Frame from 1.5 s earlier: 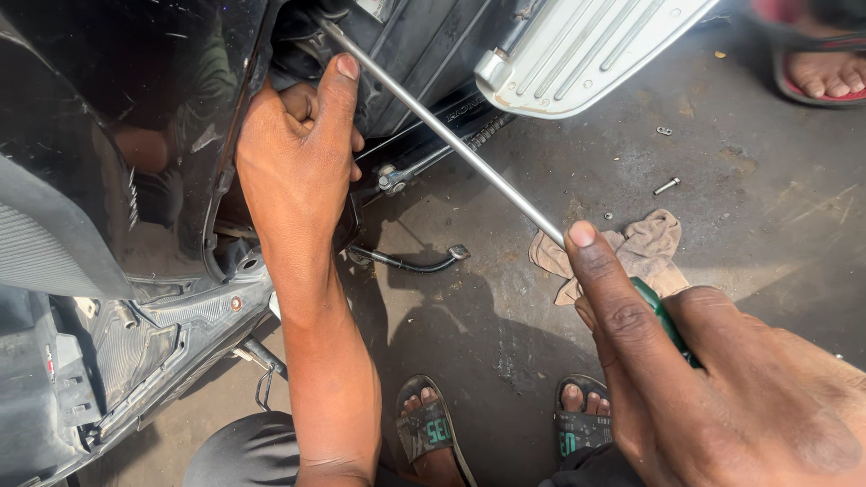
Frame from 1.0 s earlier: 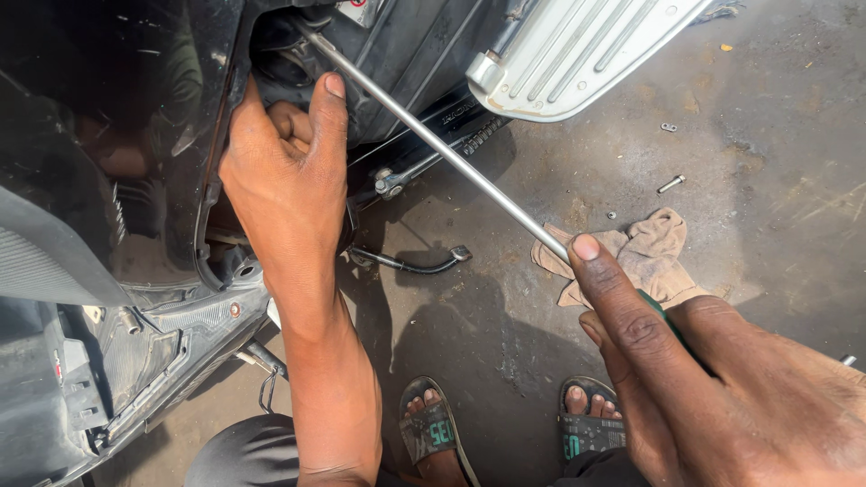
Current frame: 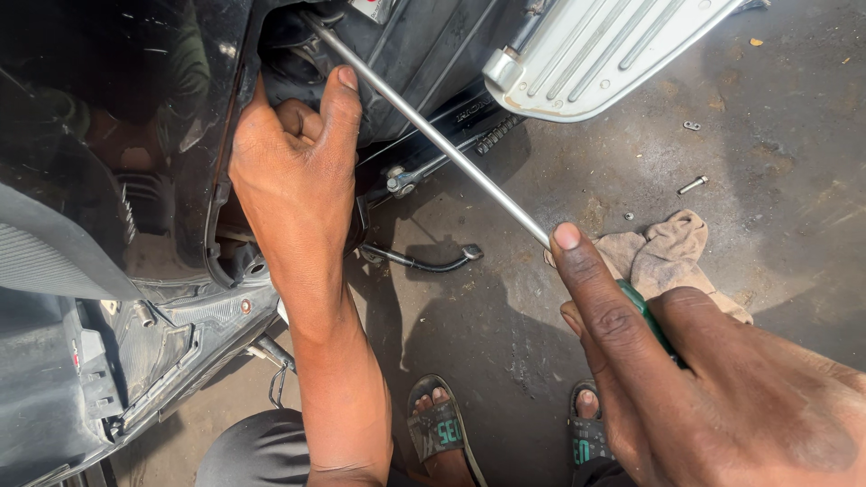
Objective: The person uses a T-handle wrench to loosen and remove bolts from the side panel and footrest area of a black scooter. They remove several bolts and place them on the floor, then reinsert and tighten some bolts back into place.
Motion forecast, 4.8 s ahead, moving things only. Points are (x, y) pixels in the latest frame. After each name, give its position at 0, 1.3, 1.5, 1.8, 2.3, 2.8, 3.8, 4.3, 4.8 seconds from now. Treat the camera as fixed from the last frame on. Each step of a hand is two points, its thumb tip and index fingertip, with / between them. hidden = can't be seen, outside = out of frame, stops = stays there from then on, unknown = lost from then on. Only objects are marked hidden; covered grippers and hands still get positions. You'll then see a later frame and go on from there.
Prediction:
long green-handled screwdriver: (514, 210) (678, 241) (695, 230) (687, 234) (765, 212) (602, 247) (542, 226) (573, 180) (551, 174)
small metal screw: hidden (569, 211) (551, 202) (520, 185) (454, 150) (335, 57) (330, 48) (324, 18) hidden
left hand: (341, 82)/(264, 44) (545, 229)/(543, 221) (569, 216)/(562, 200) (565, 205)/(559, 196) (459, 172)/(451, 152) (371, 87)/(337, 59) (346, 88)/(339, 62) (388, 86)/(314, 33) (363, 87)/(270, 28)
right hand: (615, 358)/(589, 279) (786, 390)/(791, 355) (796, 353)/(821, 328) (775, 339)/(794, 276) (810, 332)/(841, 295) (694, 333)/(702, 289) (631, 323)/(633, 270) (676, 303)/(673, 225) (634, 275)/(621, 196)

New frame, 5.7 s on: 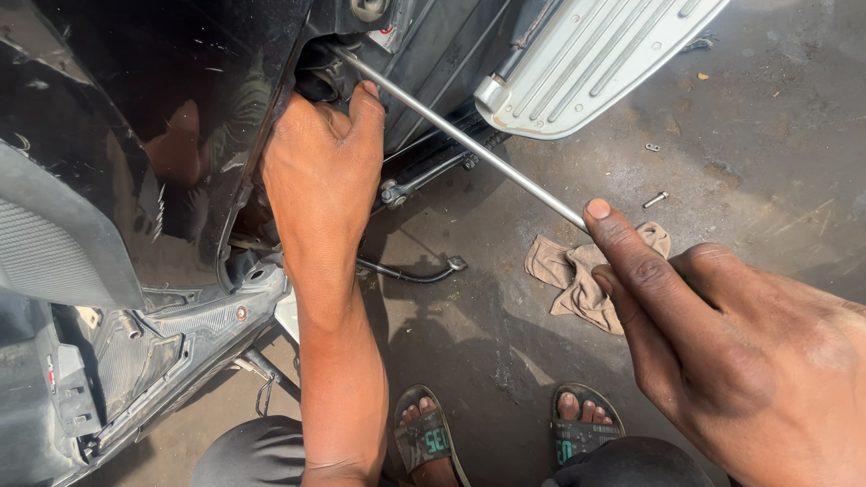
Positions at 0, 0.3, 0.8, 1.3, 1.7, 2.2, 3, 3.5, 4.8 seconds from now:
long green-handled screwdriver: (534, 188) (534, 191) (537, 176) (498, 152) (514, 127) (520, 115) (534, 140) (511, 154) (510, 173)
left hand: (367, 92)/(347, 134) (372, 92)/(335, 117) (402, 83)/(364, 104) (414, 68)/(380, 70) (413, 52)/(380, 54) (415, 50)/(376, 52) (402, 71)/(366, 76) (371, 95)/(363, 143) (362, 95)/(356, 142)
right hand: (624, 290)/(606, 215) (617, 294)/(597, 214) (603, 267)/(587, 173) (576, 264)/(519, 133) (612, 229)/(543, 112) (618, 214)/(550, 106) (601, 225)/(551, 127) (611, 253)/(556, 159) (586, 270)/(538, 183)

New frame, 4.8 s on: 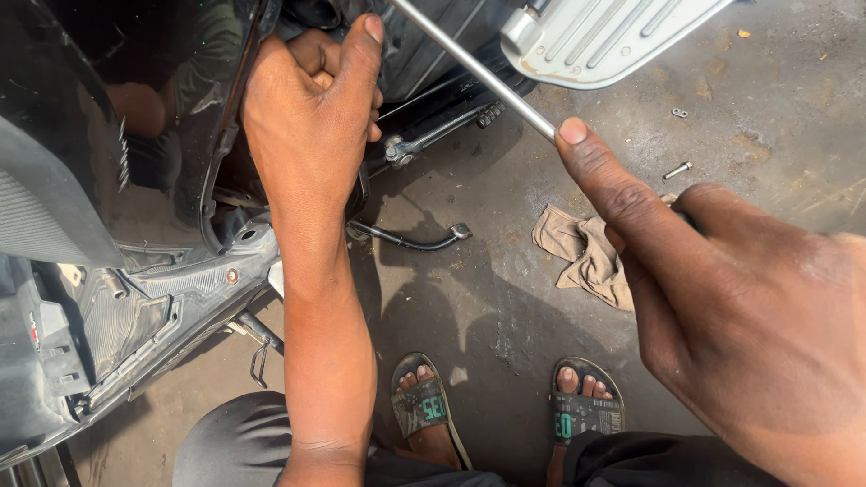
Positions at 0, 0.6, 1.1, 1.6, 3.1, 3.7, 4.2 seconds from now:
long green-handled screwdriver: (541, 124) (533, 114) (542, 69) (624, 119) (621, 47) (632, 38) (626, 78)
left hand: (368, 23)/(359, 83) (387, 17)/(356, 69) outside (457, 54)/(454, 7) (605, 74)/(655, 19) (604, 58)/(648, 6) (573, 45)/(620, 45)
right hand: (621, 241)/(576, 136) (640, 255)/(595, 141) (699, 258)/(611, 71) (669, 157)/(640, 101) (722, 138)/(791, 129) (728, 112)/(803, 102) (683, 162)/(757, 168)

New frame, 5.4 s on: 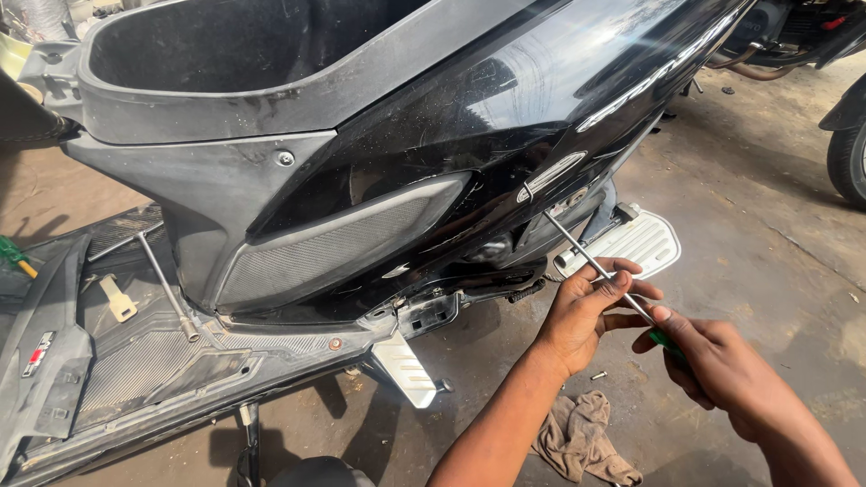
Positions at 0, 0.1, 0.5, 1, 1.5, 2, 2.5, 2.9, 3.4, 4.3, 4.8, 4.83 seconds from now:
long green-handled screwdriver: (620, 291) (629, 290) (623, 267) (617, 241) (633, 289) (604, 287) (601, 289) (605, 286) (612, 278) (628, 280) (624, 280) (621, 280)

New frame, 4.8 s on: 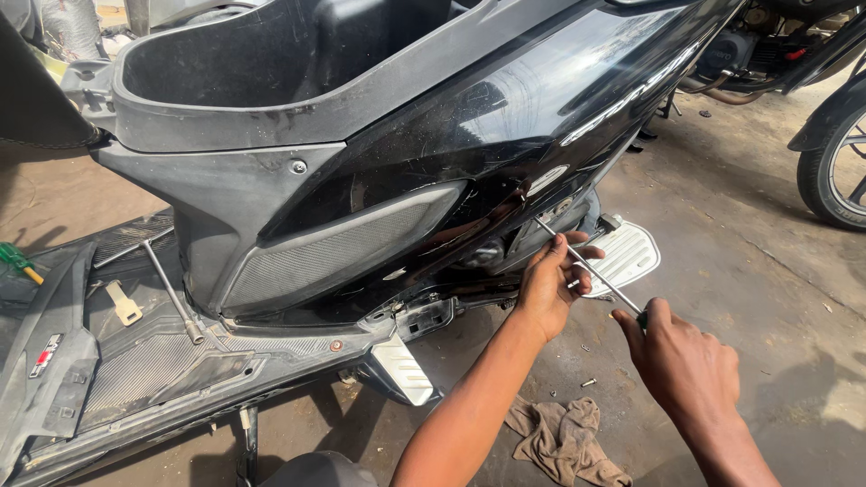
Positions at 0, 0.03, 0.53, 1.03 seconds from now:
right hand: (619, 320)/(662, 338) (617, 320)/(659, 338) (633, 319)/(673, 333) (630, 317)/(619, 346)

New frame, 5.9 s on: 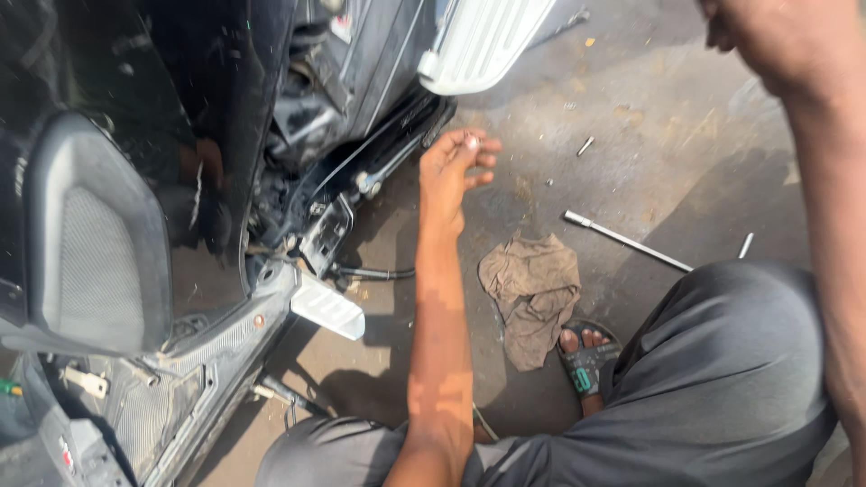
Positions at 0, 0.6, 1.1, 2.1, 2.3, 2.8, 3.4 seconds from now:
long green-handled screwdriver: hidden (487, 109) (500, 90) (515, 123) (495, 148) (427, 167) (572, 210)
silver screw with washer: (472, 142) (313, 121) (317, 116) (353, 125) (337, 146) (206, 222) (436, 177)
left hand: (475, 140)/(483, 134) (299, 124)/(303, 110) (309, 119)/(318, 101) (353, 135)/(362, 117) (327, 151)/(334, 128) (213, 237)/(224, 216) (437, 181)/(438, 179)
right hand: outside/(710, 6) (572, 123)/(557, 95) (605, 102)/(601, 68) (595, 138)/(586, 113) (562, 178)/(550, 144) (560, 165)/(540, 135) (646, 248)/(629, 224)

